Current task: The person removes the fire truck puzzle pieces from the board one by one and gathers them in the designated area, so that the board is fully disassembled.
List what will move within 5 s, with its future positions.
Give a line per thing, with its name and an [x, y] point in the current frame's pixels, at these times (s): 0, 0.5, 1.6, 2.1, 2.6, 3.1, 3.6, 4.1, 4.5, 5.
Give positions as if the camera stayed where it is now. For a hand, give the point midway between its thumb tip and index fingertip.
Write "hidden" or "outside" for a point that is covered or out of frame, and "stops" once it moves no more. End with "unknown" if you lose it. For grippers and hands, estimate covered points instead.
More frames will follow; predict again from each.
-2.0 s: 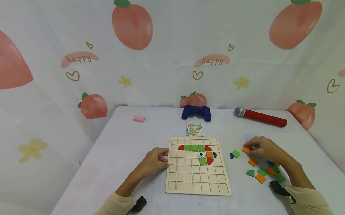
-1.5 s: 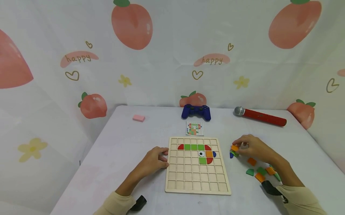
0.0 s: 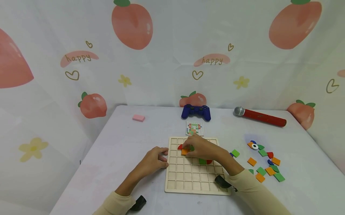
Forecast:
right hand: [182, 154] [178, 155] [181, 154] [193, 153] [213, 149] [225, 153] [228, 155] [228, 156] stops

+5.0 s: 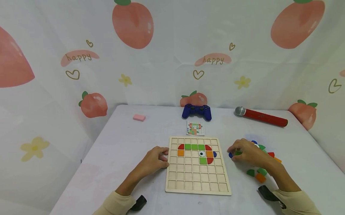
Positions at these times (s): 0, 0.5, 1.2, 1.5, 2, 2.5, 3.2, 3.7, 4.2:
blue semicircle tile: [231, 155] [226, 154] [200, 153] [190, 153] [177, 152] stops
right hand: [228, 158] [224, 157] [199, 155] [188, 156] [175, 156] [173, 157] [173, 156] [176, 154] [196, 151]

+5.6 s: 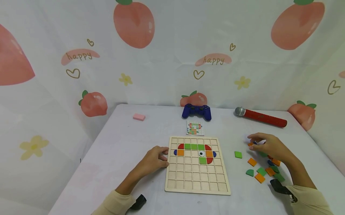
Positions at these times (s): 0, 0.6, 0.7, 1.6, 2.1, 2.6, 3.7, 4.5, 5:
white round eye tile: hidden [255, 146] [255, 146] [251, 145] [235, 147] [218, 148] [188, 152] stops
right hand: [248, 144] [253, 148] [253, 148] [251, 147] [234, 148] [216, 150] [186, 155] stops

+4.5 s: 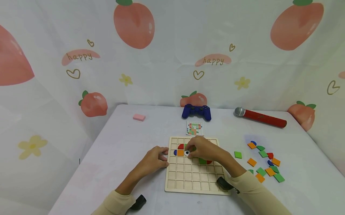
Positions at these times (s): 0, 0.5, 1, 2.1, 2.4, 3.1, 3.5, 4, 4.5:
right hand: [185, 155] [185, 155] [196, 153] [253, 151] [264, 152] [269, 154] [271, 155] stops

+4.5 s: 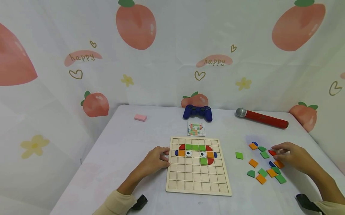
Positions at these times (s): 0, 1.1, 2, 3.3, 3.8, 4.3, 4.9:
red quarter-circle tile: [272, 153] [245, 150] [201, 156] [182, 159] stops
right hand: [274, 155] [243, 153] [198, 159] [180, 163] [180, 163] [181, 162] [193, 159]

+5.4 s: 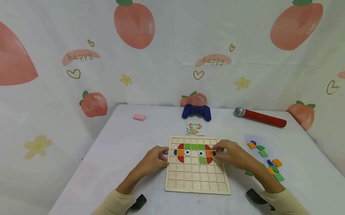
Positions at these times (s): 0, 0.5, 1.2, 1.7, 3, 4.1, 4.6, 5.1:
light green square tile: [238, 154] [238, 154] [238, 154] [239, 154] [209, 155] [189, 159] stops
right hand: [212, 155] [229, 154] [238, 155] [238, 156] [207, 156] [187, 161] stops

